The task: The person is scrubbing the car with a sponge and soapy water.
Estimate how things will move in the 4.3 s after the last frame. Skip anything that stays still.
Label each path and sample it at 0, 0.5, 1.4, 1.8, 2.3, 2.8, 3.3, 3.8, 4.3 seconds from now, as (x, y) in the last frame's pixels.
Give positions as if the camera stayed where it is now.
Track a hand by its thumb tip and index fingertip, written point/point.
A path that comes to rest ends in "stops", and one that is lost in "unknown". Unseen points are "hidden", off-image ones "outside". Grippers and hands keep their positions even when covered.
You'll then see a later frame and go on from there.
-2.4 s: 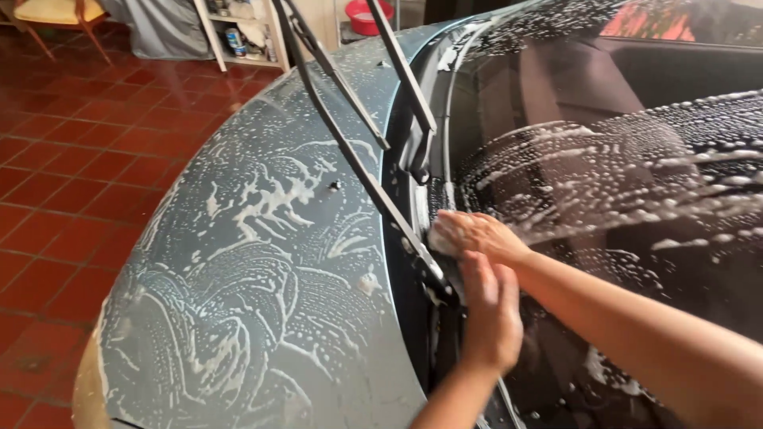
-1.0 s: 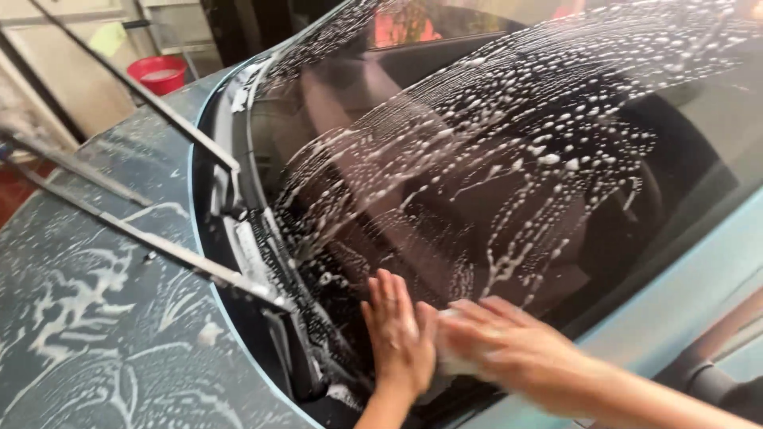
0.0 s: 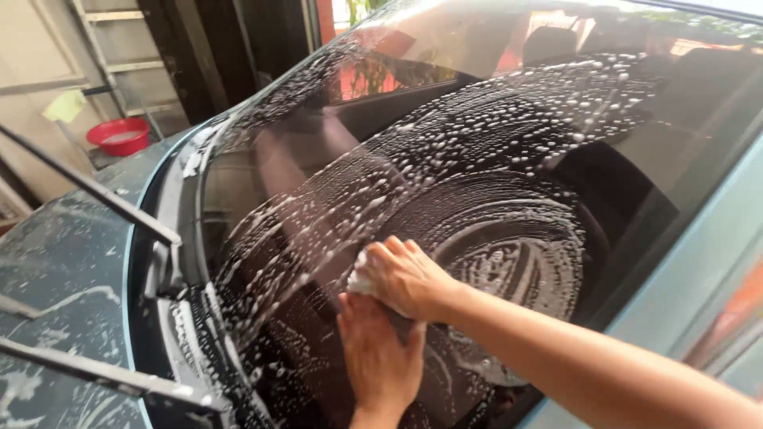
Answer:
white soapy sponge: (367, 276) (541, 150) (639, 92) (524, 62) (656, 33) (357, 141) (395, 126) (266, 197) (201, 272)
left hand: (423, 320)/(360, 290) (509, 297)/(458, 245) (567, 201)/(525, 158) (528, 176)/(481, 148) (462, 187)/(418, 168) (374, 236)/(330, 231) (324, 284)/(279, 279) (304, 310)/(254, 307) (307, 317)/(243, 316)
right hand: (379, 281)/(374, 270) (552, 169)/(554, 151) (654, 102)/(642, 102) (518, 71)/(501, 72) (627, 52)/(632, 29) (358, 151)/(356, 151) (392, 130)/(398, 123) (268, 205)/(262, 196) (210, 280)/(190, 278)

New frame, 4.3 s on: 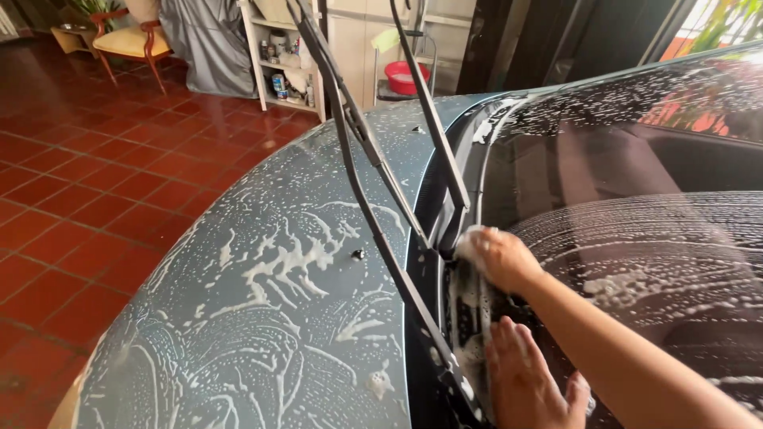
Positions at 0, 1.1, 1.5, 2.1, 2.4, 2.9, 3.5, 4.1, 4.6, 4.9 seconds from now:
white soapy sponge: (473, 243) outside outside hidden hidden hidden outside outside (544, 276) (493, 341)
left hand: (579, 375)/(516, 324) outside outside outside outside outside outside outside (690, 424)/(606, 361) outside
right hand: (478, 256)/(461, 241) outside outside unknown

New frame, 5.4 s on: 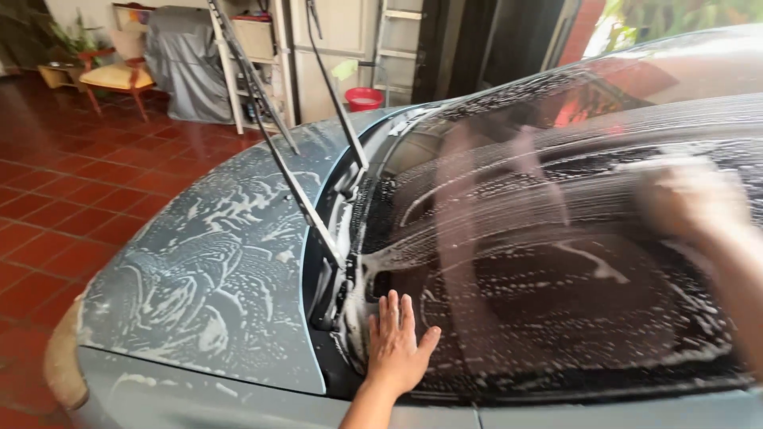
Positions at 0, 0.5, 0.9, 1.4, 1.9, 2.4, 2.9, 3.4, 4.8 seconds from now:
white soapy sponge: (670, 188) (428, 276) (454, 275) (332, 354) (285, 382) (156, 365) (146, 296) (159, 274) (235, 184)
left hand: (436, 328)/(398, 296) (423, 314)/(398, 288) (434, 326)/(405, 302) (325, 376)/(312, 329) (267, 371)/(265, 329) (157, 368)/(146, 340) (134, 343)/(124, 310) (149, 313)/(150, 285) (234, 216)/(239, 211)
right hand: (608, 188)/(608, 193) (441, 290)/(439, 281) (456, 293)/(452, 270) (330, 384)/(324, 347) (279, 418)/(274, 380) (151, 393)/(148, 359) (131, 323)/(131, 300) (149, 294)/(147, 271) (230, 189)/(239, 177)

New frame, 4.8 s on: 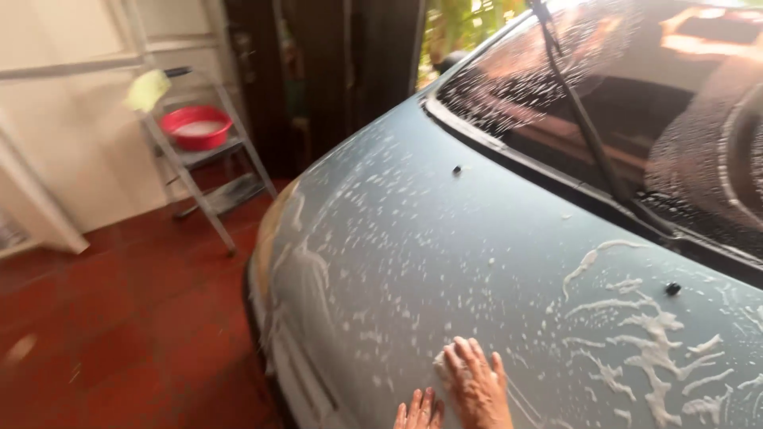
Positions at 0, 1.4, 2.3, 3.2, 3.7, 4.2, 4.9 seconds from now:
white soapy sponge: (452, 362) (356, 170) (394, 135) (507, 111) (535, 162) (616, 82) (606, 104)
left hand: (441, 407)/(439, 393) (328, 203)/(342, 181) (365, 172)/(388, 156) (475, 100)/(499, 91) (528, 88)/(561, 78) (556, 78)/(592, 65) (555, 76)/(592, 61)
right hand: (449, 378)/(447, 348) (346, 176)/(357, 160) (389, 140)/(400, 126) (510, 105)/(514, 110) (538, 159)/(549, 160) (615, 80)/(624, 79) (606, 100)/(618, 100)

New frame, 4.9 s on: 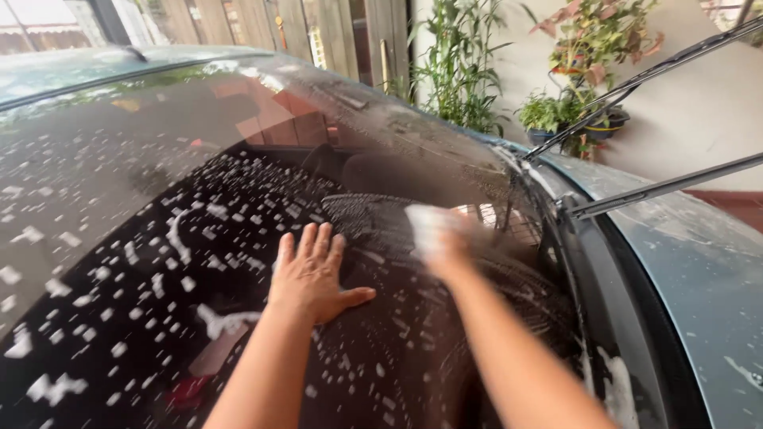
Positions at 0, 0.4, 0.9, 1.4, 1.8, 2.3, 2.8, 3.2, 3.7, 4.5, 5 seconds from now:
white soapy sponge: (429, 230) (554, 319) (601, 359) (579, 273) (577, 283) (596, 366) outside outside outside outside outside
left hand: (374, 297)/(335, 233) (426, 374)/(387, 293) outside/(573, 412) (610, 398)/(597, 350) (620, 386)/(592, 338) outside outside outside outside outside outside
right hand: (428, 227)/(428, 215) (560, 328)/(563, 312) (601, 363)/(590, 343) (578, 274)/(572, 266) (580, 297)/(573, 280) (600, 379)/(593, 362) outside outside outside outside outside

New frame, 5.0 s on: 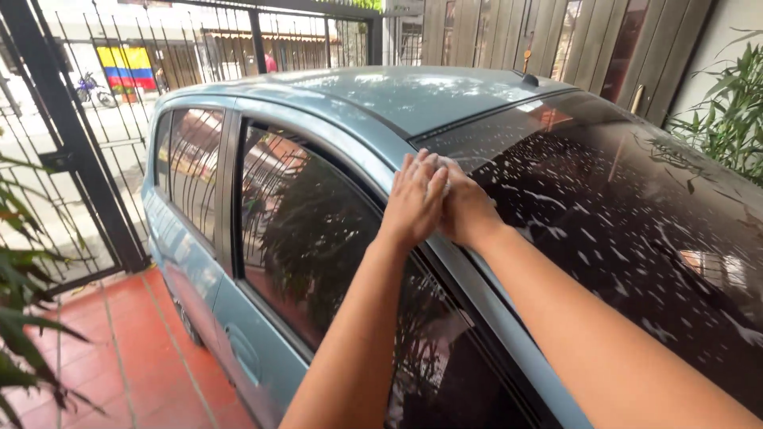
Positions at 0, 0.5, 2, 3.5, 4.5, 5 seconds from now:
white soapy sponge: (446, 176) (561, 302) (610, 166) (605, 147) (645, 171) outside
left hand: (443, 177)/(436, 159) (576, 310)/(556, 260) (565, 204)/(536, 164) (575, 186)/(535, 133) (635, 208)/(606, 163) (686, 232)/(655, 185)
right hand: (427, 203)/(427, 169) (527, 318)/(533, 277) (607, 171)/(592, 163) (597, 145)/(587, 134) (655, 180)/(652, 168) outside

